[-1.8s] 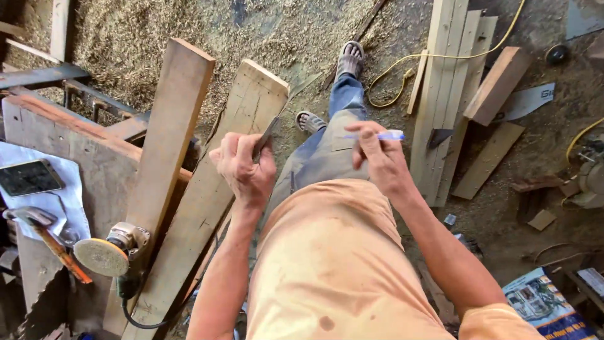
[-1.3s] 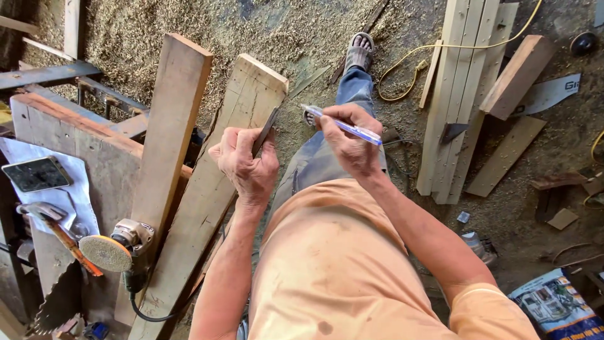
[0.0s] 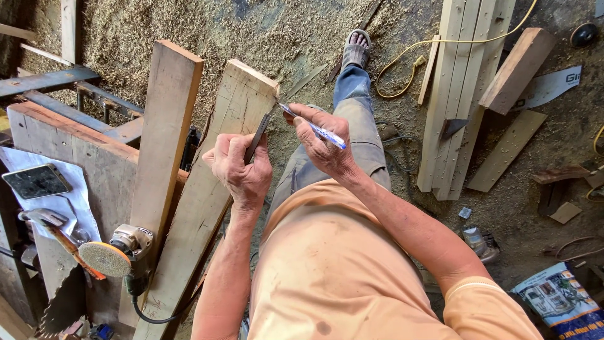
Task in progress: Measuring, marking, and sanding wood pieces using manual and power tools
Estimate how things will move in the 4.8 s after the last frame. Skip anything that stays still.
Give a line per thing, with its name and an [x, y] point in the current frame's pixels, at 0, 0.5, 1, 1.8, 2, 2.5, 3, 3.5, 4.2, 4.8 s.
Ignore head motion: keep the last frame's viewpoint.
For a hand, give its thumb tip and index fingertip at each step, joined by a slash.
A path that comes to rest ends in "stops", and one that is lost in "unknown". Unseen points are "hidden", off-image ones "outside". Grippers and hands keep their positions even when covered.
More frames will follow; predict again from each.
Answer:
metal try square: [261, 130] [262, 128] [263, 122] [268, 38] [265, 28] stops
blue ballpoint pen: [316, 129] [323, 128] [354, 121] [344, 54] [337, 54] [314, 44] [314, 46] [315, 46] [309, 42] [302, 41]
left hand: [264, 132]/[258, 139] [264, 131]/[258, 139] [255, 135]/[252, 140] [218, 56]/[232, 61] [223, 50]/[231, 57] [226, 49]/[228, 54] stops
right hand: [296, 117]/[289, 107] [305, 118]/[297, 107] [330, 104]/[315, 86] [317, 44]/[309, 27] [302, 55]/[293, 48] [283, 46]/[282, 61] [281, 49]/[281, 63] [282, 49]/[281, 65] [272, 52]/[271, 65] [267, 47]/[268, 60]

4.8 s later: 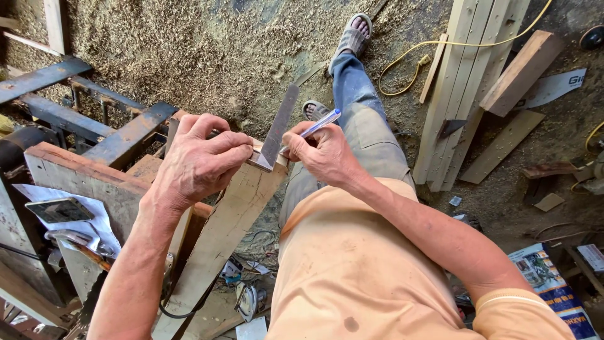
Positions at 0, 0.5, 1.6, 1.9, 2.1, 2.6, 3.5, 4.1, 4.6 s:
metal try square: [278, 129] outside [251, 246] [263, 263] [251, 279] [250, 331] outside outside outside
blue ballpoint pen: [313, 128] outside [294, 241] [278, 279] [252, 263] [205, 339] [157, 322] [161, 314] [163, 309]
long pale cracked plank: [217, 234] [217, 234] [217, 234] [217, 234] [217, 234] [217, 234] [174, 280] [181, 264] [183, 263]
left hand: [244, 147]/[246, 155] outside/[10, 317] [275, 282]/[277, 280] [288, 290]/[290, 286] [283, 298]/[283, 296] [283, 334]/[279, 334] outside outside outside
right hand: [280, 136]/[282, 145] outside [283, 238]/[277, 240] [280, 286]/[280, 287] [263, 267]/[252, 269] [208, 337]/[210, 338] [177, 322]/[153, 322] [184, 313]/[157, 310] [185, 309]/[159, 303]

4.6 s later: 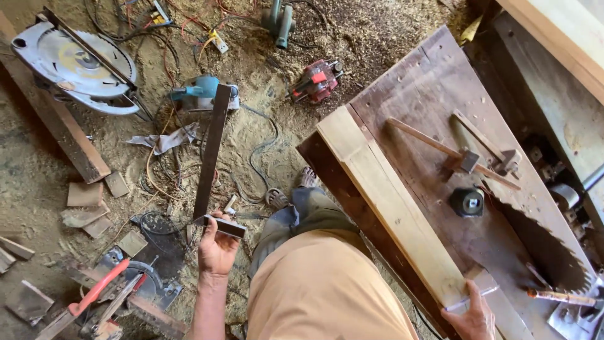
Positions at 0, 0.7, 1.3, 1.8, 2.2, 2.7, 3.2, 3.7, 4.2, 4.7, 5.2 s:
metal try square: [210, 161] [247, 92] [259, 132] [309, 135] [308, 124] stops
blue ballpoint pen: [470, 298] [443, 264] [376, 180] [331, 138] [344, 133] [314, 137] [253, 122] [269, 119] [273, 120] [273, 118] [272, 113]
long pale cracked plank: [429, 260] [414, 254] [394, 215] stops
left hand: [214, 221]/[218, 211] [230, 150]/[233, 145] [287, 134]/[273, 138] [316, 128]/[312, 138] [321, 155]/[317, 133] [300, 151]/[314, 134] [240, 135]/[257, 117] [261, 126]/[273, 114] [264, 128]/[276, 119] [263, 126]/[276, 117] [262, 120]/[277, 113]
right hand: [443, 311]/[465, 280] [415, 277]/[437, 243] [341, 177]/[366, 174] [311, 137]/[315, 129] [313, 144]/[319, 128] [312, 135]/[345, 114] [314, 134]/[315, 125] stops

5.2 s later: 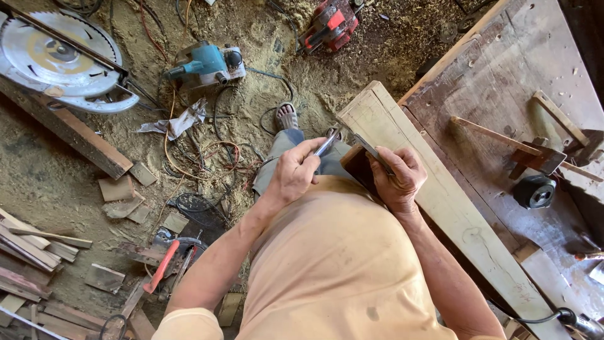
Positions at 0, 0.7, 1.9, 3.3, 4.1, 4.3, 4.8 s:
metal try square: [366, 146] [390, 80] [354, 91] [352, 90] [388, 69] [392, 66] [375, 78]
blue ballpoint pen: [324, 146] [290, 121] [298, 97] [315, 86] [351, 88] [350, 85] [298, 75]
left hand: [316, 161]/[328, 143] [276, 143]/[286, 120] [294, 110]/[300, 95] [317, 86]/[321, 84] [364, 105]/[356, 97] [365, 105]/[358, 99] [313, 84]/[315, 86]
right hand: [375, 156]/[378, 149] [406, 85]/[409, 84] [406, 82]/[383, 81] [403, 79]/[385, 82] [377, 80]/[377, 57] [372, 75]/[373, 65] [367, 78]/[371, 74]

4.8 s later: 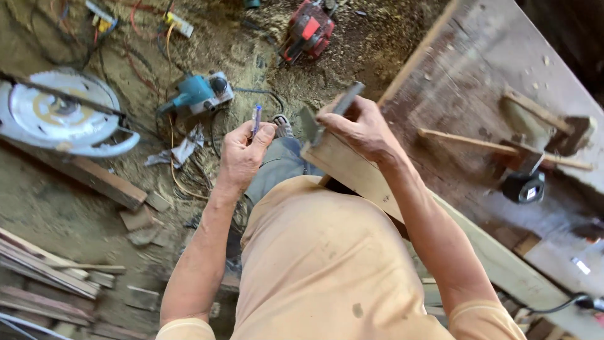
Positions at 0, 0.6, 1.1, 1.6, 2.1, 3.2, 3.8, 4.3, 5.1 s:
metal try square: [326, 118] [336, 134] [337, 133] [335, 134] [332, 136] [331, 137] [348, 119] [400, 231] [533, 213]
blue ballpoint pen: [256, 123] [263, 136] [266, 131] [288, 137] [285, 137] [280, 144] [239, 153] [352, 225] [501, 226]
left hand: [271, 128]/[274, 128] [264, 133]/[268, 135] [265, 129]/[274, 132] [285, 128]/[291, 127] [281, 129]/[287, 128] [275, 134]/[288, 138] [241, 142]/[229, 133] [389, 232]/[408, 225] [547, 283]/[559, 261]
right hand: [317, 121]/[322, 113] [328, 116]/[333, 112] [327, 118]/[334, 114] [326, 120]/[334, 114] [326, 122]/[333, 116] [322, 126]/[329, 118] [362, 116]/[353, 102] [476, 238]/[463, 208] outside/[508, 335]

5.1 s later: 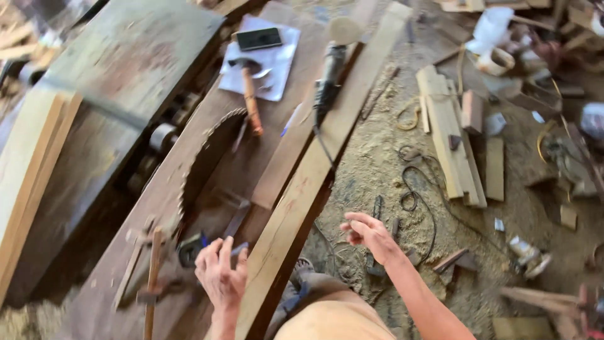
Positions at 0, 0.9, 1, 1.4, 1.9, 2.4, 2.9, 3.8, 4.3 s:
angle grinder: [331, 68] [331, 75] [328, 76] [321, 86] [362, 87] [371, 70] [374, 68] [379, 76] [374, 82]
round sanding disc: [344, 30] [358, 21] [356, 21] [341, 30] [362, 14] [363, 2] outside [374, 5] [375, 7]
left hand: [246, 249]/[229, 238] [339, 31]/[329, 37] [329, 32]/[328, 38] [338, 92]/[316, 70] [377, 75]/[365, 70] [368, 42]/[357, 40] [381, 31]/[377, 26] [371, 37]/[373, 46] [372, 40]/[375, 40]
right hand: [353, 224]/[343, 217] [479, 163]/[470, 161] [489, 147]/[480, 145] [449, 90]/[440, 92] [396, 21]/outside [365, 40]/[358, 36] [378, 36]/[378, 35] [377, 31]/[376, 33] [382, 38]/[380, 38]

